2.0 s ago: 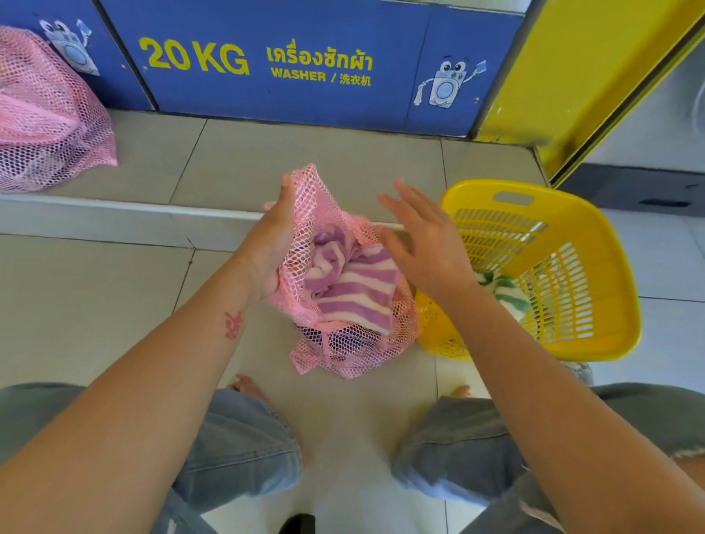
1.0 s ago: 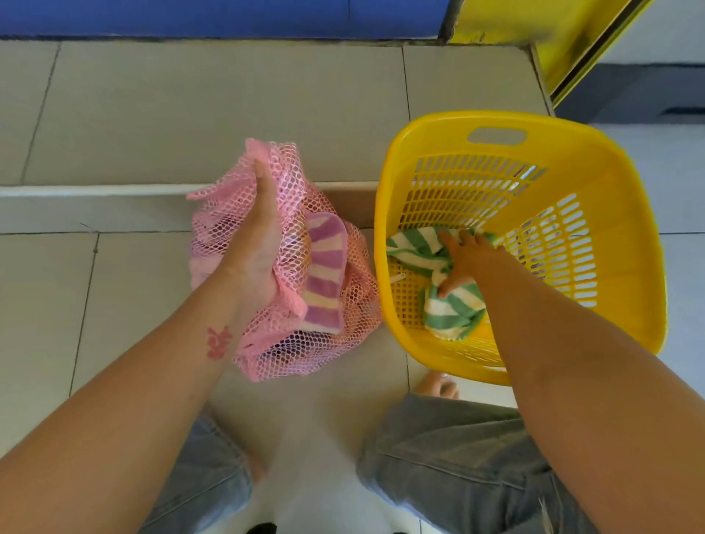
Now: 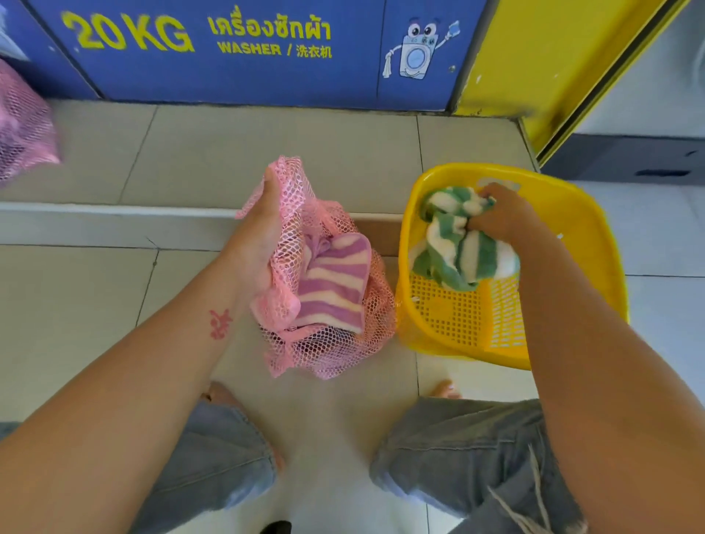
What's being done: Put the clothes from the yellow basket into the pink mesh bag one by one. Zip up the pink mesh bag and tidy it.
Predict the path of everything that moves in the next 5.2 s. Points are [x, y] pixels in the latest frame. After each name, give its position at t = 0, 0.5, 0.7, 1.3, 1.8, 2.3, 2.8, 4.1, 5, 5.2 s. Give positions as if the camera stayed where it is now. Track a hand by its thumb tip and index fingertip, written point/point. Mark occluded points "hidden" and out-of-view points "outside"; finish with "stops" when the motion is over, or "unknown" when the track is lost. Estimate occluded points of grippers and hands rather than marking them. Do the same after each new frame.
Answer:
pink mesh laundry bag: [322, 281] [272, 305] [272, 288] [276, 286] [276, 286] [250, 291] [260, 295] [287, 304] [263, 286] [268, 297]
green and white striped cloth: [460, 242] [274, 243] [298, 264] [294, 271] [294, 271] [269, 258] [253, 284] hidden [218, 298] [207, 290]
purple and white striped cloth: [334, 282] [334, 282] [334, 282] [335, 313] [339, 316] [290, 267] [280, 268] hidden hidden hidden
left hand: [276, 162]/[297, 197] [212, 165]/[271, 198] [212, 164]/[252, 188] [170, 164]/[219, 187] [163, 168]/[213, 189] [176, 180]/[222, 191] [188, 195]/[216, 198] [303, 211]/[294, 228] [205, 143]/[209, 150] [227, 173]/[213, 161]
right hand: [467, 224]/[476, 198] [302, 260]/[298, 221] [260, 300]/[259, 278] [332, 277]/[354, 267] [332, 279]/[351, 280] [241, 305]/[252, 268] [281, 240]/[299, 242] [306, 214]/[314, 214] [318, 251]/[318, 248] [318, 246]/[320, 246]

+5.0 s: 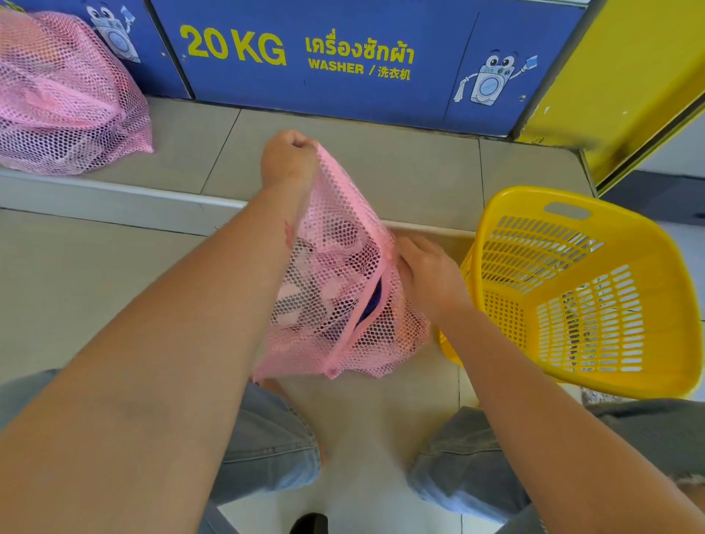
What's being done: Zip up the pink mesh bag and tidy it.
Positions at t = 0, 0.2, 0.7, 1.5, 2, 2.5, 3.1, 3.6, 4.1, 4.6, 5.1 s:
pink mesh laundry bag: [342, 281] [345, 291] [344, 298] [335, 287] [336, 277] [328, 276] [315, 276] [331, 293] [332, 315] [340, 327] [345, 253]
green and white striped cloth: [300, 286] [292, 278] [270, 257] hidden hidden hidden [252, 277] [270, 255] [301, 254] [317, 259] [316, 160]
left hand: [308, 146]/[315, 152] [322, 174]/[309, 163] [384, 242]/[384, 254] [377, 254]/[363, 276] [361, 203]/[358, 217] [320, 245]/[319, 247] [325, 298]/[263, 277] [304, 297]/[294, 275] [309, 311]/[279, 256] [319, 289]/[310, 277] [318, 201]/[315, 185]
right hand: [396, 254]/[394, 251] [398, 249]/[398, 250] [397, 254]/[396, 257] [381, 272]/[381, 276] [378, 284]/[371, 287] [360, 294]/[366, 299] [359, 280]/[326, 219] [350, 281]/[344, 270] [346, 318]/[345, 249] [356, 308]/[356, 279] [373, 230]/[381, 206]

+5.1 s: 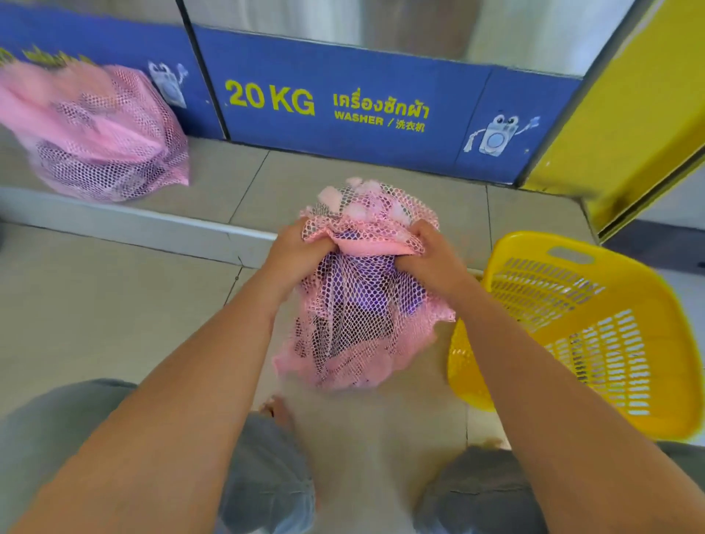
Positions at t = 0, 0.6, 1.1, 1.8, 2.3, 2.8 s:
pink mesh laundry bag: [363, 284] [443, 4] [408, 165] [411, 169] [413, 148] [413, 179]
green and white striped cloth: [342, 200] outside [407, 118] [403, 122] [401, 121] [406, 150]
left hand: [342, 236]/[338, 222] outside [348, 127]/[341, 120] [395, 194]/[395, 141] [373, 98]/[374, 100] [403, 138]/[395, 126]
right hand: [390, 264]/[398, 244] outside [448, 139]/[468, 119] [465, 179]/[456, 156] [511, 85]/[505, 80] [421, 153]/[434, 134]

